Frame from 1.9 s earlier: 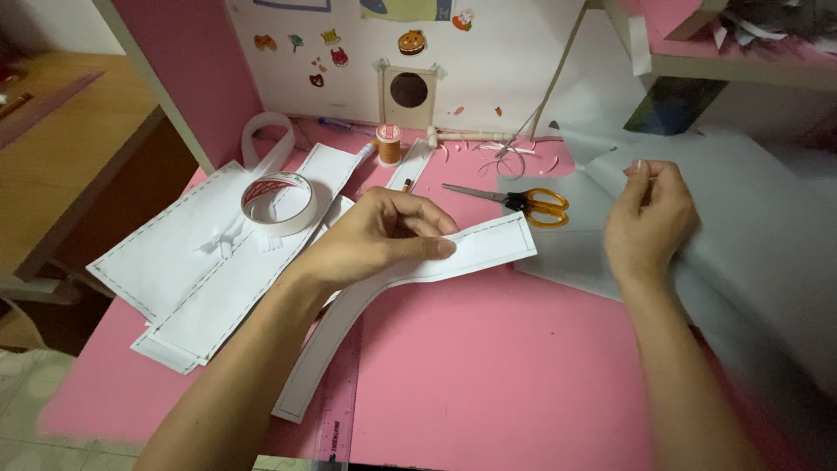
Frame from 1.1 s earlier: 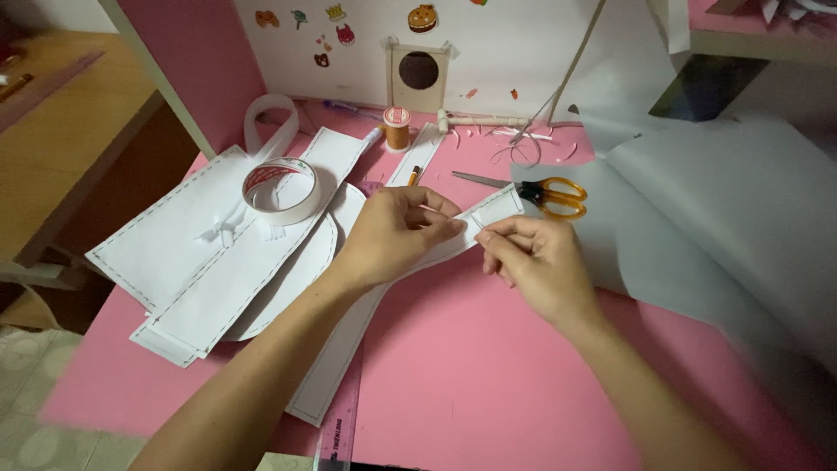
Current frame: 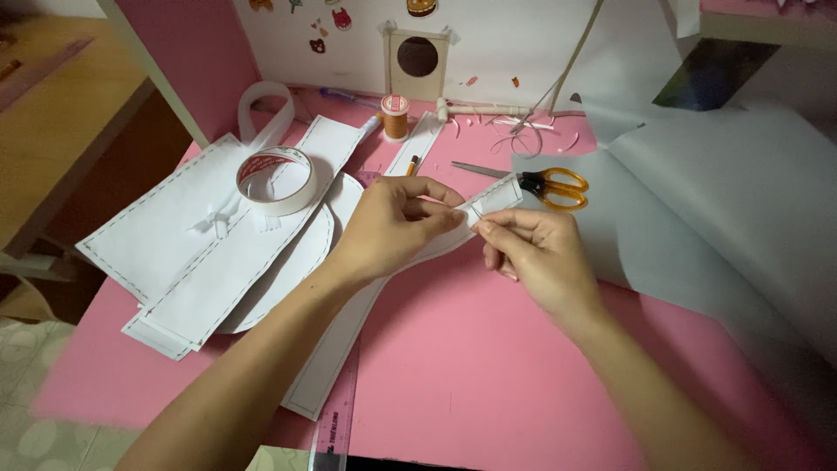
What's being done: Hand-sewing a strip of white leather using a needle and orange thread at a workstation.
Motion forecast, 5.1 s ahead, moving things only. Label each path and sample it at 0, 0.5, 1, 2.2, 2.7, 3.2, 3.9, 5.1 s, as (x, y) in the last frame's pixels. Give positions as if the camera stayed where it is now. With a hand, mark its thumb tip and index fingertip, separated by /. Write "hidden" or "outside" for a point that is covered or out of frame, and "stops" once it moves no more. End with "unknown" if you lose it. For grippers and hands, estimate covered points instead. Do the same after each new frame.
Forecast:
long white leather strip with grey back: (383, 281) (383, 281) (364, 326) (361, 337) (362, 338) (362, 338) (375, 339) (388, 309)
sewing needle with orange thread: (475, 215) (475, 214) (480, 220) (497, 218) (498, 219) (497, 218) (492, 227) (498, 259)
left hand: (455, 218)/(462, 208) (457, 216)/(464, 207) (464, 226)/(471, 219) (468, 227)/(469, 230) (472, 227)/(472, 231) (474, 227)/(471, 230) (464, 233)/(474, 233) (478, 256)/(488, 260)
right hand: (482, 225)/(470, 228) (483, 225)/(471, 225) (488, 228)/(475, 232) (508, 207)/(516, 207) (510, 201)/(513, 206) (509, 203)/(512, 208) (504, 213)/(503, 215) (496, 229)/(499, 239)

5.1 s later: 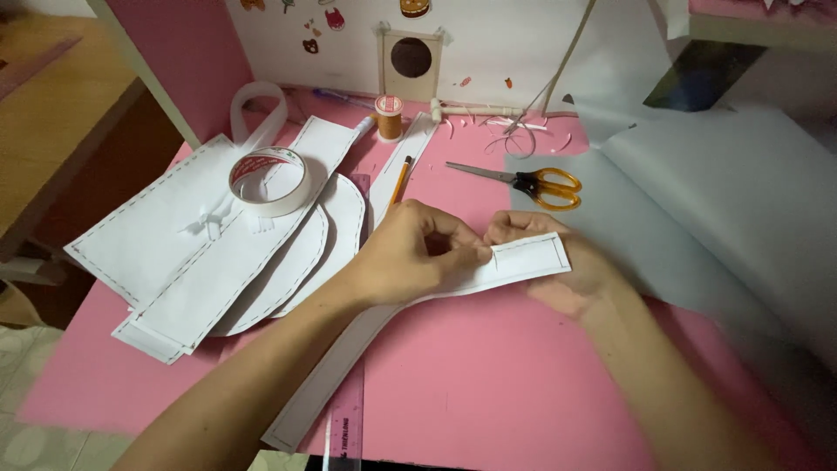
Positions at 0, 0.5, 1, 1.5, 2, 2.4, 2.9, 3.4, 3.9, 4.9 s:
long white leather strip with grey back: (386, 310) (387, 298) (393, 282) (405, 300) (397, 302) (403, 305) (398, 279) (360, 255) (350, 260) (397, 292)
sewing needle with orange thread: (494, 259) hidden hidden hidden hidden hidden hidden hidden hidden (477, 211)
left hand: (475, 257)/(485, 260) (466, 244)/(474, 249) (445, 211)/(457, 211) (453, 231)/(457, 241) (456, 226)/(461, 235) (457, 233)/(462, 241) (445, 214)/(447, 216) (390, 154)/(387, 155) (382, 148)/(383, 153) (461, 219)/(462, 212)
right hand: (493, 229)/(496, 240) (500, 230)/(488, 236) (523, 185)/(534, 168) (479, 223)/(476, 230) (483, 222)/(476, 231) (477, 223)/(474, 223) (532, 186)/(527, 183) (510, 200)/(501, 196) (556, 180)/(545, 184) (488, 227)/(474, 228)

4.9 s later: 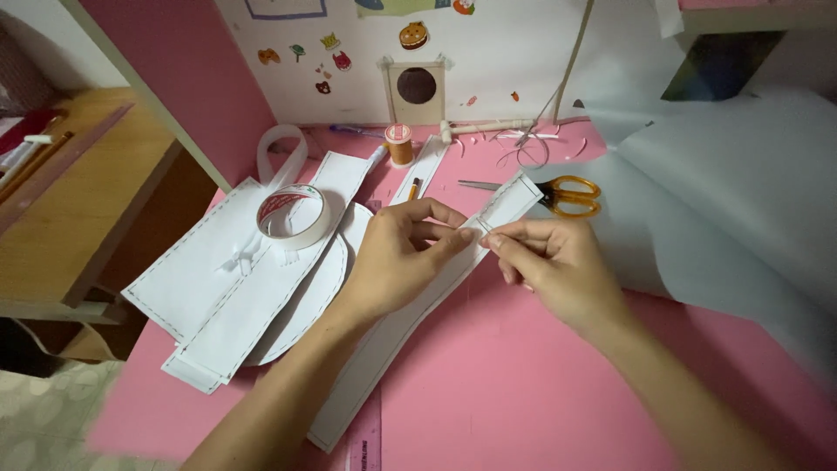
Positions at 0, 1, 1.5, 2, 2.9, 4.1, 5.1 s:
long white leather strip with grey back: (409, 314) (391, 341) (384, 352) (392, 335) (387, 329) (410, 316) (413, 314)
sewing needle with orange thread: (484, 228) (486, 236) (486, 227) (489, 242) (494, 267) hidden (486, 226)
left hand: (466, 238)/(467, 230) (462, 242)/(469, 235) (450, 234)/(458, 237) (468, 247)/(472, 243) (480, 277)/(482, 278) (476, 286)/(472, 282) (466, 236)/(467, 232)
right hand: (495, 243)/(483, 244) (501, 247)/(483, 245) (491, 236)/(481, 245) (554, 178)/(542, 202) (497, 250)/(496, 247) (669, 148)/(653, 143) (495, 239)/(486, 239)

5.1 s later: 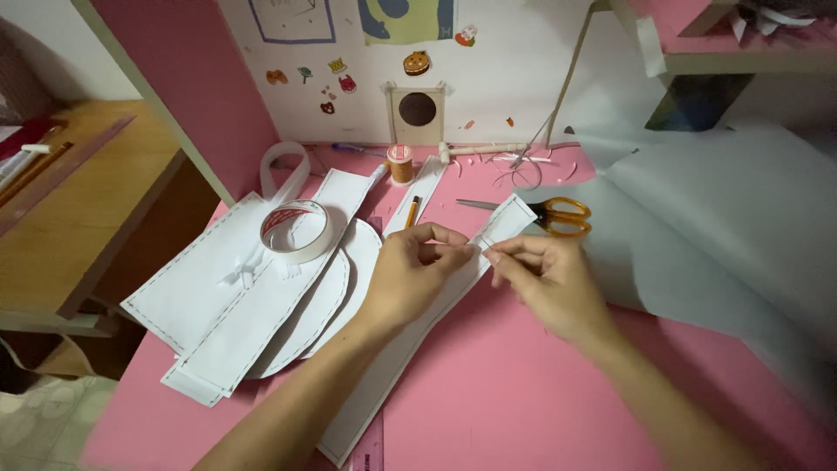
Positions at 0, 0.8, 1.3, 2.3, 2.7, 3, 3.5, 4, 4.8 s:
long white leather strip with grey back: (416, 327) (418, 330) (419, 328) (413, 344) (399, 309) (417, 321) (369, 398) (371, 398) (492, 257)
sewing needle with orange thread: (487, 243) (485, 250) (484, 252) (482, 250) (488, 251) (493, 253) (505, 255) (498, 259) (500, 263)
left hand: (468, 252)/(468, 249) (470, 255)/(471, 247) (471, 255)/(472, 247) (472, 257)/(477, 254) (442, 235)/(445, 236) (473, 256)/(470, 248) (472, 261)/(481, 267) (477, 264)/(480, 268) (479, 272)/(478, 272)
right hand: (495, 256)/(486, 256) (494, 261)/(484, 266) (493, 261)/(482, 263) (492, 256)/(485, 261) (535, 223)/(537, 236) (581, 195)/(596, 208) (517, 242)/(523, 239) (515, 244)/(519, 246) (522, 247)/(526, 251)

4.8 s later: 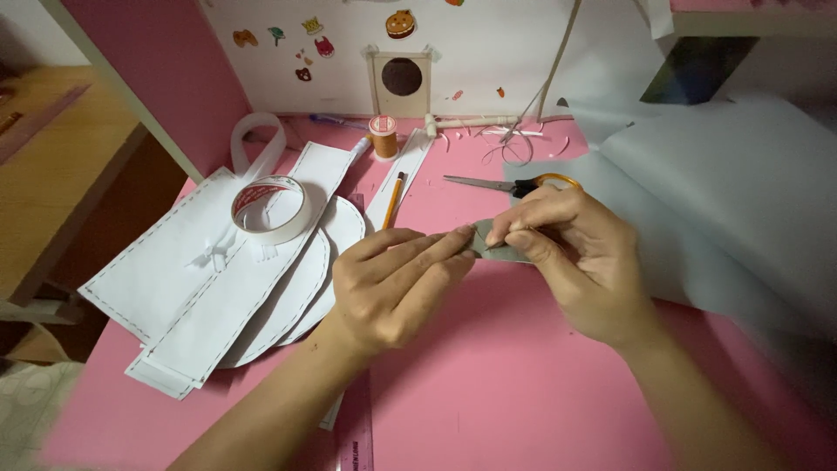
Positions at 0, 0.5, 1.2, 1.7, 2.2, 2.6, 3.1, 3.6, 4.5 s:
long white leather strip with grey back: (480, 239) (481, 243) (352, 358) (356, 340) (357, 346) (362, 336) (358, 324) (375, 310) (385, 313)
sewing needle with orange thread: (489, 246) (487, 249) (481, 258) (479, 262) (480, 272) (478, 268) (475, 263) (468, 230) hidden
left hand: (466, 257)/(465, 257) (471, 252)/(465, 258) (461, 272)/(474, 260) (454, 276)/(467, 265) (466, 277)/(474, 273) (469, 266)/(475, 269) (452, 261)/(466, 266) (445, 234)/(464, 237) (457, 245)/(464, 247)
right hand: (513, 229)/(517, 233) (510, 235)/(510, 240) (492, 246)/(481, 241) (489, 255)/(477, 253) (482, 265)/(476, 265) (482, 232)/(483, 250) (516, 212)/(510, 210) (480, 223)/(498, 195) (470, 237)/(464, 243)

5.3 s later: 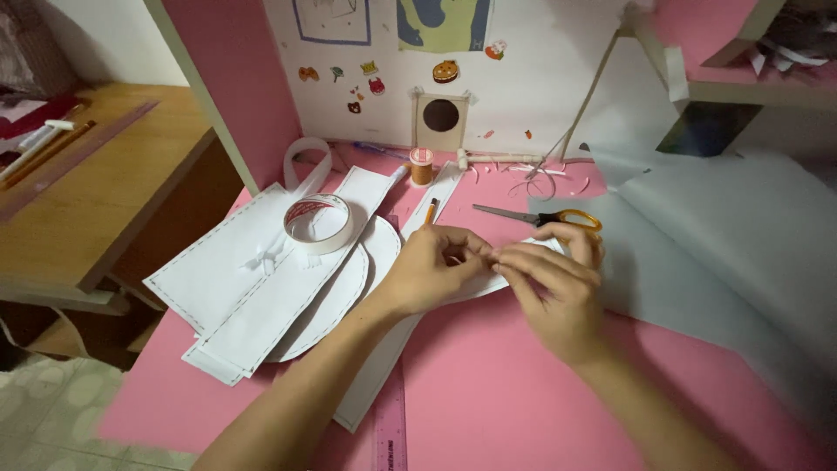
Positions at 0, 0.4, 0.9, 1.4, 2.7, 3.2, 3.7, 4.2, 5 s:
long white leather strip with grey back: (412, 319) (402, 344) (403, 312) (399, 293) (437, 314) (436, 314) (418, 340) (397, 362) (392, 366)
left hand: (483, 260)/(492, 264) (482, 260)/(479, 261) (453, 225)/(451, 224) (433, 199)/(433, 198) (485, 257)/(489, 250) (483, 257)/(491, 251) (488, 257)/(499, 252) (478, 245)/(487, 243) (480, 269)/(491, 268)
right hand: (494, 260)/(495, 253) (508, 260)/(497, 260) (519, 256)/(516, 251) (481, 317)/(484, 321) (506, 257)/(498, 260) (508, 255)/(499, 263) (506, 260)/(500, 266) (503, 251)/(491, 255) (516, 254)/(514, 258)

